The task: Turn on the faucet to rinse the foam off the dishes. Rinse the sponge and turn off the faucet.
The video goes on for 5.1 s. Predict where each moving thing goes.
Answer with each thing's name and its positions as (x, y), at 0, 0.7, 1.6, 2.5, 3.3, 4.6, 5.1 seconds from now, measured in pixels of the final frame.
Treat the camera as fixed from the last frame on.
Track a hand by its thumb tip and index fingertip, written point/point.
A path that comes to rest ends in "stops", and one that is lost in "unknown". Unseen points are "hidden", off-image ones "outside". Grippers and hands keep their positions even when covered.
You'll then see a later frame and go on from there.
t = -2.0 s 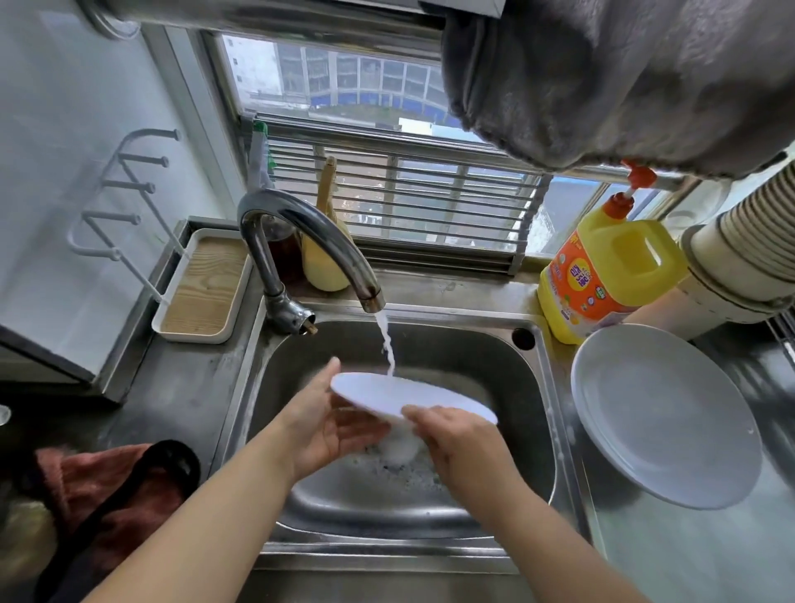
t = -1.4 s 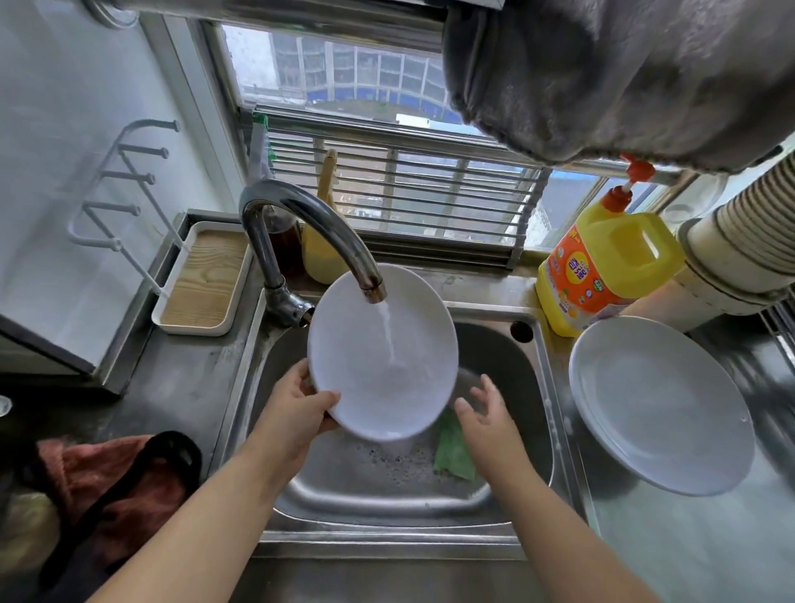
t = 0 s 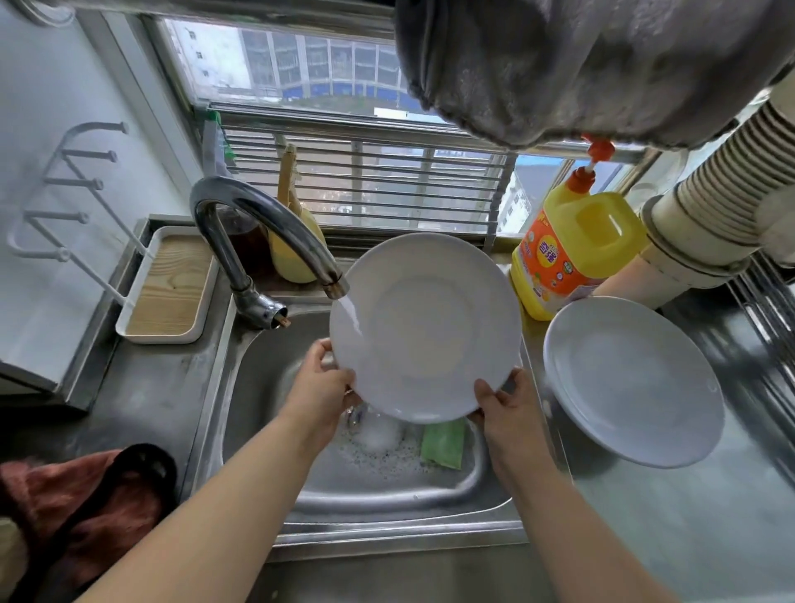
white plate: (425, 327) (339, 390) (428, 406) (524, 378) (634, 380) (616, 378) (616, 378)
green sponge: (443, 443) (443, 443) (443, 443) (443, 443) (443, 443) (384, 399) (367, 377)
left hand: (352, 381)/(349, 344) (269, 417)/(274, 400) (398, 494)/(409, 497) (441, 406)/(446, 395) (558, 375)/(546, 378) (357, 393)/(375, 398) (366, 382)/(370, 370)
right hand: (473, 380)/(486, 366) (412, 410)/(405, 403) (448, 370)/(460, 346) (593, 434)/(593, 423) (691, 442)/(705, 437) (358, 392)/(393, 381) (359, 343)/(374, 342)

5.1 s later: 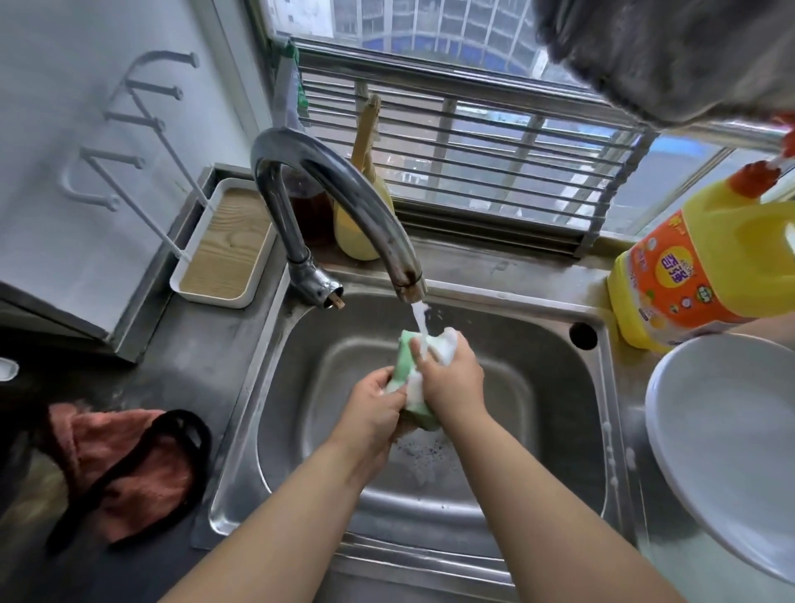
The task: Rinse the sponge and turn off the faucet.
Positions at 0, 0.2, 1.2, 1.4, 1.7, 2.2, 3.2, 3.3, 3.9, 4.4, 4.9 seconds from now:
green sponge: (419, 377) (413, 374) (430, 360) (421, 353) (412, 357) (425, 366) (419, 373) (421, 370) (409, 365) stops
left hand: (419, 388)/(426, 374) (402, 390)/(417, 368) (417, 369)/(417, 358) (423, 363)/(428, 364) (416, 362)/(420, 370) (415, 356)/(429, 364) (389, 377)/(411, 402) (403, 367)/(427, 391) (407, 352)/(401, 356) (415, 363)/(407, 366) (399, 342)/(404, 344)
right hand: (417, 340)/(433, 340) (429, 334)/(420, 357) (412, 350)/(429, 341) (417, 341)/(428, 353) (421, 340)/(419, 360) (415, 347)/(398, 359) (419, 340)/(391, 358) (423, 337)/(396, 356) (403, 349)/(414, 347) (416, 340)/(419, 364) (404, 355)/(421, 346)

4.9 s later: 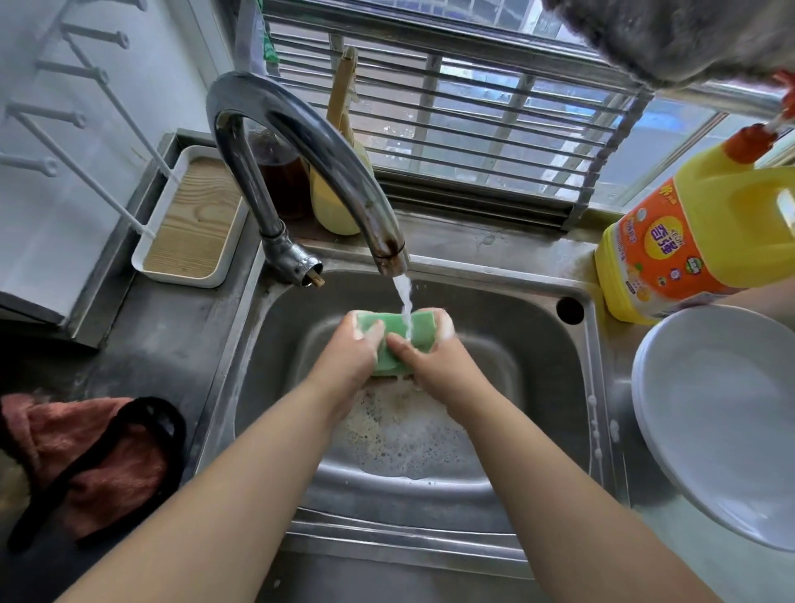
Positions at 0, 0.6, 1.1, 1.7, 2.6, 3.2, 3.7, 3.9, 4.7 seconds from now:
green sponge: (396, 338) (404, 324) (401, 343) hidden hidden (406, 337) (391, 340) (387, 340) (461, 367)
left hand: (383, 321)/(388, 322) (401, 317)/(402, 340) (394, 322)/(393, 333) (402, 315)/(397, 333) (417, 301)/(420, 323) (388, 332)/(400, 313) (384, 340)/(376, 330) (384, 357)/(358, 329) (439, 337)/(430, 342)
right hand: (389, 333)/(406, 324) (404, 306)/(397, 317) (390, 325)/(411, 333) (401, 309)/(396, 334) (410, 290)/(391, 312) (413, 309)/(431, 297) (396, 302)/(375, 315) (382, 302)/(376, 318) (436, 334)/(439, 337)

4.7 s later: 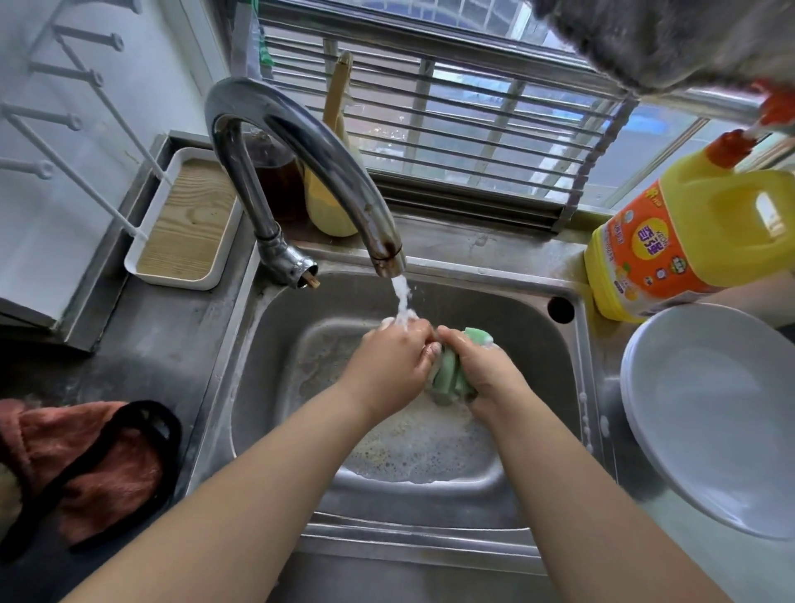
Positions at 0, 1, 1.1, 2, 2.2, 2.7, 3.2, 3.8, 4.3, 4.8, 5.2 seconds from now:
green sponge: (456, 367) (409, 344) (408, 344) (399, 338) (410, 345) (399, 326) (389, 332) (402, 324) (412, 318) (404, 361) (398, 352)
left hand: (434, 337)/(425, 342) (401, 344)/(404, 315) (409, 363)/(420, 316) (400, 322)/(392, 331) (422, 333)/(411, 324) (406, 301)/(423, 321) (387, 329)/(385, 336) (383, 290)/(397, 308) (404, 332)/(405, 324) (401, 313)/(399, 321) (350, 330)/(345, 339)
right hand: (431, 334)/(434, 337) (395, 309)/(375, 315) (377, 313)/(383, 318) (391, 302)/(386, 322) (398, 305)/(392, 329) (395, 294)/(379, 311) (408, 297)/(389, 315) (386, 296)/(378, 316) (435, 286)/(399, 302) (431, 299)/(380, 305) (394, 294)/(383, 313)

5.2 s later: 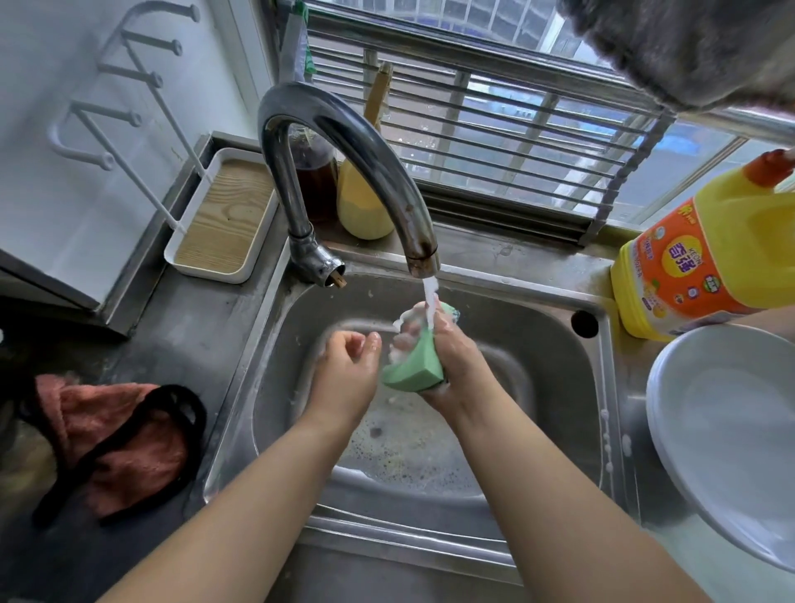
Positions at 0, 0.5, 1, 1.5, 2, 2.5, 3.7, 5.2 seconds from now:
green sponge: (420, 354) (417, 339) (431, 347) (397, 333) (394, 371) (387, 336) (414, 327) (447, 317)
left hand: (374, 330)/(368, 338) (453, 350)/(430, 367) (428, 367)/(424, 344) (401, 355)/(389, 345) (396, 346)/(408, 365) (378, 345)/(393, 340) (397, 321)/(416, 329) (425, 292)/(433, 300)
right hand: (419, 297)/(408, 315) (417, 298)/(403, 307) (438, 267)/(428, 305) (412, 283)/(403, 299) (405, 290)/(397, 306) (401, 281)/(386, 297) (414, 289)/(401, 291) (449, 304)/(437, 294)

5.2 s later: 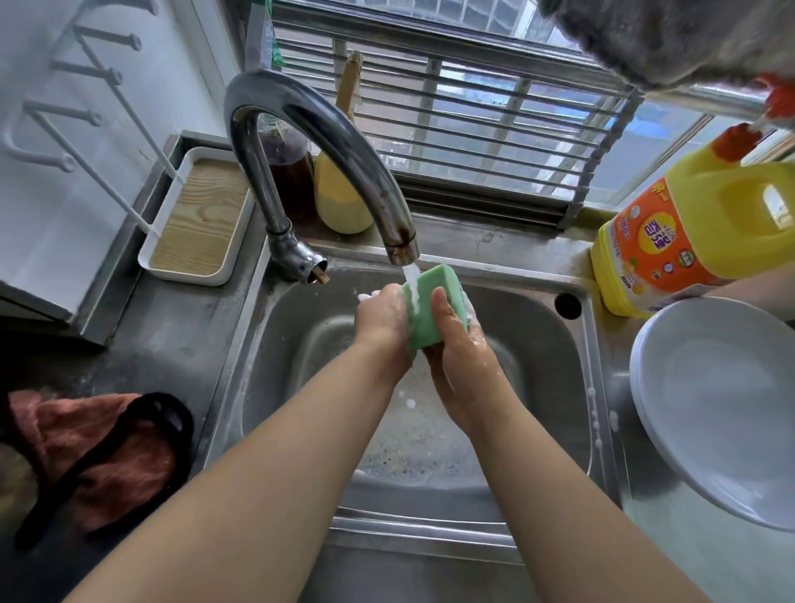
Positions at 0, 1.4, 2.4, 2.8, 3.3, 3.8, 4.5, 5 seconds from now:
green sponge: (432, 306) (403, 336) (421, 307) (435, 291) (403, 327) (388, 362) (435, 328) (483, 347)
left hand: (408, 283)/(417, 290) (387, 349)/(410, 354) (397, 328)/(412, 331) (363, 353)/(371, 361) (389, 337)/(409, 350) (392, 357)/(407, 369) (401, 300)/(433, 311) (461, 300)/(469, 302)
right hand: (433, 292)/(420, 283) (374, 307)/(369, 304) (417, 281)/(382, 290) (400, 268)/(396, 278) (392, 295)/(374, 322) (392, 281)/(395, 302) (438, 293)/(435, 300) (490, 334)/(501, 308)

